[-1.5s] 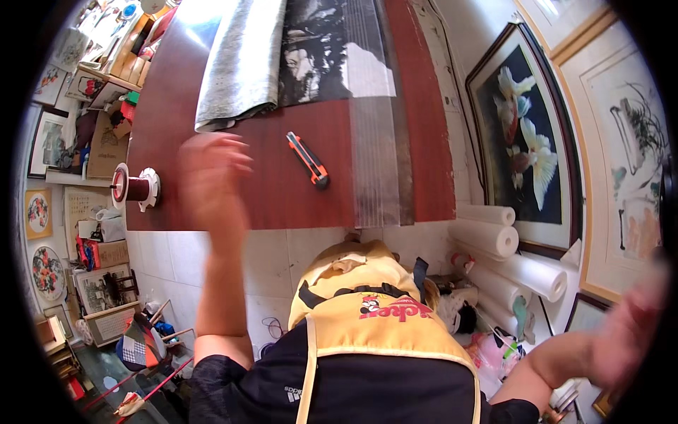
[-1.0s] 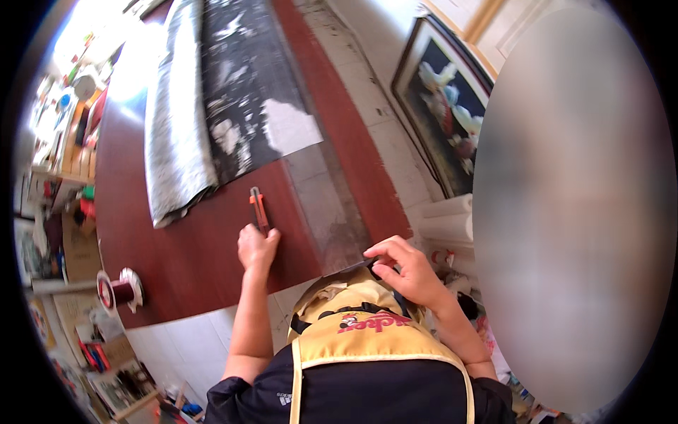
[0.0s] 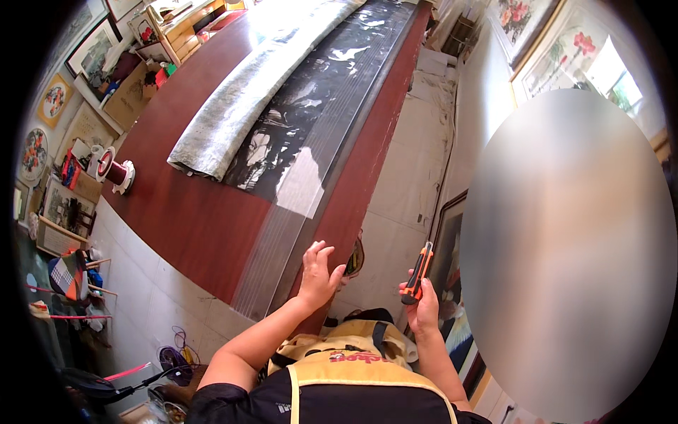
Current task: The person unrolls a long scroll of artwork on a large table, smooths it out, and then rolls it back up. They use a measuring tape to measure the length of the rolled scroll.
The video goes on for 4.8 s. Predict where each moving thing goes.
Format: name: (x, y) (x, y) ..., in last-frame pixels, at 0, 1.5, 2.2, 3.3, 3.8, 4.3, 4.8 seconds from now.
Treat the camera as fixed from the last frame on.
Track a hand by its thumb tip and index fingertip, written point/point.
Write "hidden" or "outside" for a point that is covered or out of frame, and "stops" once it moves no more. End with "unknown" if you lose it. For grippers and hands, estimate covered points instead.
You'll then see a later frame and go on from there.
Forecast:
orange and black utility knife: (418, 272) (460, 102) (469, 50) (431, 36) (449, 22) outside (437, 22)
left hand: (341, 268)/(331, 248) (388, 114)/(379, 100) (414, 61)/(407, 50) (423, 18)/(415, 14) (432, 13)/(423, 12) (409, 1)/(407, 2) (432, 17)/(428, 19)
right hand: (426, 279)/(412, 274) (459, 104)/(459, 104) (468, 51)/(467, 53) (434, 37)/(432, 38) (451, 18)/(447, 20) outside outside

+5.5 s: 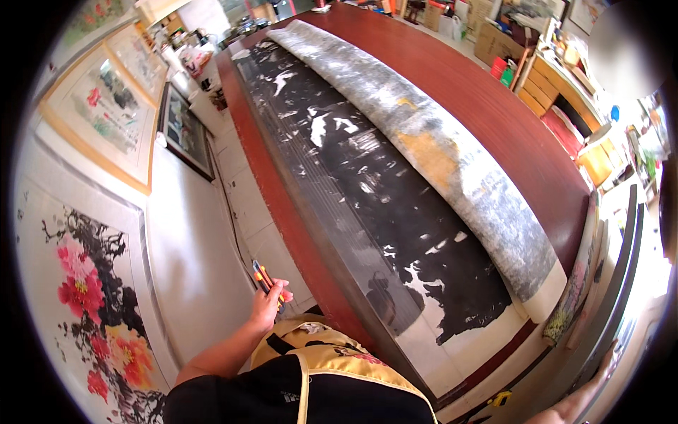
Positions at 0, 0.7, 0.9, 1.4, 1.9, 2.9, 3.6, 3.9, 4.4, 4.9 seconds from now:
orange and black utility knife: (266, 282) (255, 271) (237, 249) (201, 184) (194, 142) (202, 83) (216, 57) (221, 49) (240, 37) (263, 31)
left hand: (279, 282)/(285, 284) (254, 263)/(261, 269) (234, 241)/(241, 245) (199, 182)/(203, 179) (193, 141)/(196, 142) (202, 81)/(204, 84) (215, 57)/(217, 58) (220, 49)/(222, 50) (239, 37)/(240, 39) (264, 31)/(264, 32)
right hand: (606, 346)/(613, 351) (591, 271)/(603, 262) (464, 220)/(472, 197) (281, 189)/(287, 169) (241, 115)/(240, 104) (240, 100)/(239, 94) (228, 50)/(229, 49) (233, 46)/(233, 45) (247, 40)/(247, 40) (274, 24)/(274, 24)

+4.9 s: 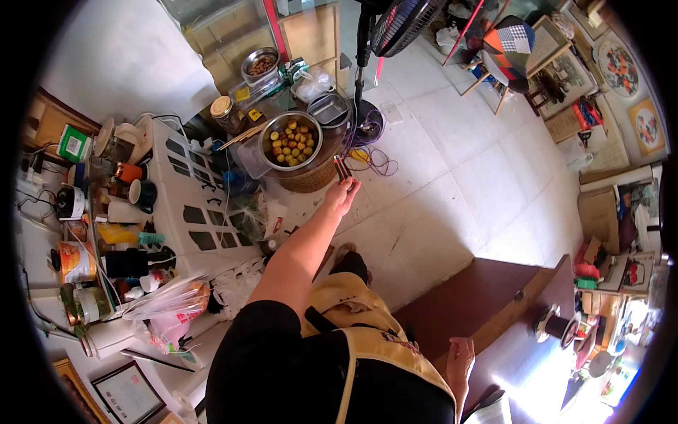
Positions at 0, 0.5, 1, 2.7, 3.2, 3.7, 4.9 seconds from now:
orange and black utility knife: (343, 171) (324, 157) (312, 157) hidden hidden hidden hidden
spool of dark red ribbon: (558, 326) (558, 326) (558, 326) (558, 326) (558, 327) (543, 363) (459, 406)
left hand: (348, 177)/(350, 179) (327, 163)/(324, 162) (330, 162)/(327, 161) unknown
right hand: (455, 345)/(453, 341) (446, 316)/(445, 312) (441, 321)/(442, 319) unknown

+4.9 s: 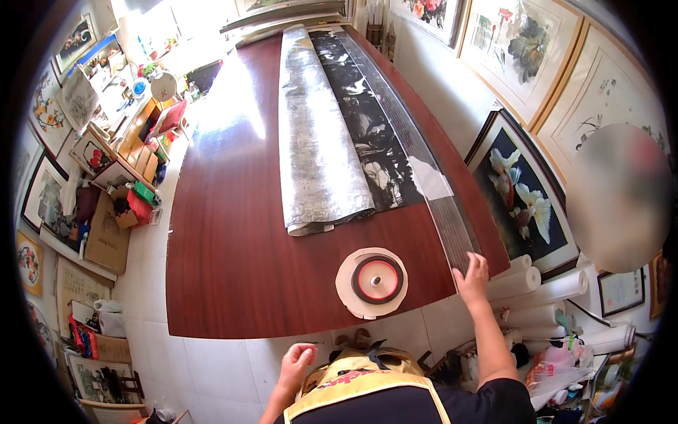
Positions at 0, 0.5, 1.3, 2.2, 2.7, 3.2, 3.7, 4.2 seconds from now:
left hand: (309, 351)/(312, 348) (373, 343)/(375, 338) (446, 273)/(437, 282) (450, 254)/(431, 250) (472, 203)/(458, 205) (444, 137)/(433, 139) (413, 98)/(404, 102) (394, 73)/(389, 78)
right hand: (454, 269)/(469, 251) (447, 287)/(478, 260) (475, 278)/(485, 254) (507, 225)/(502, 223) (484, 181)/(479, 181) (469, 161)/(464, 162) (443, 112)/(440, 114) (419, 91)/(416, 93)

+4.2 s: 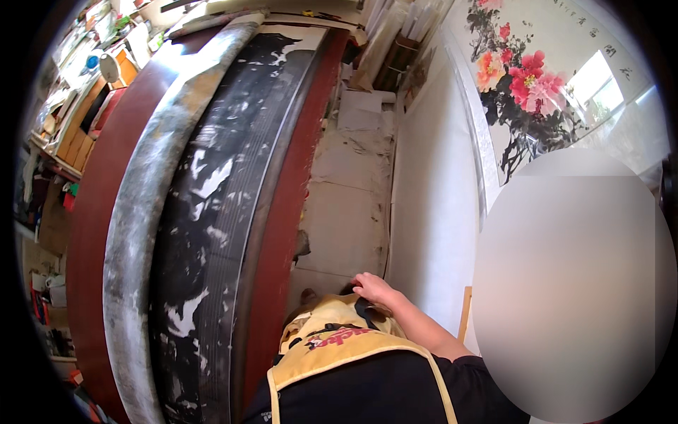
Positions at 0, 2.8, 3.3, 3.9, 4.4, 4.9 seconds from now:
long clear acrylic ruler: (238, 201) (238, 201) (238, 201) (238, 201) (238, 201) (267, 173)

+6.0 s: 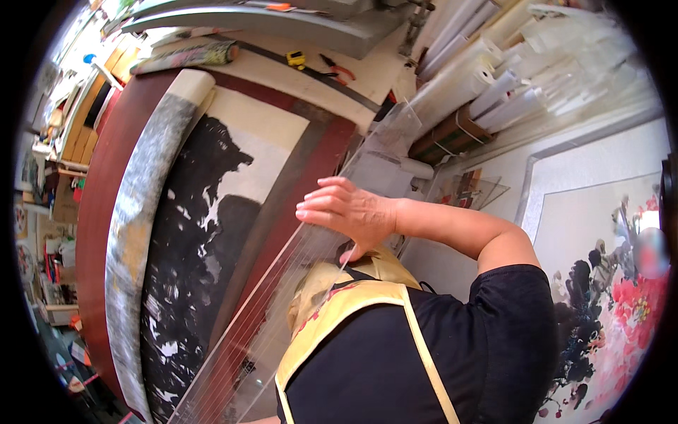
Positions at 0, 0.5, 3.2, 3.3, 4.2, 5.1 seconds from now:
long clear acrylic ruler: (260, 313) (353, 182) hidden (485, 6) outside outside
right hand: (346, 261)/(300, 216) (399, 128)/(393, 81) unknown

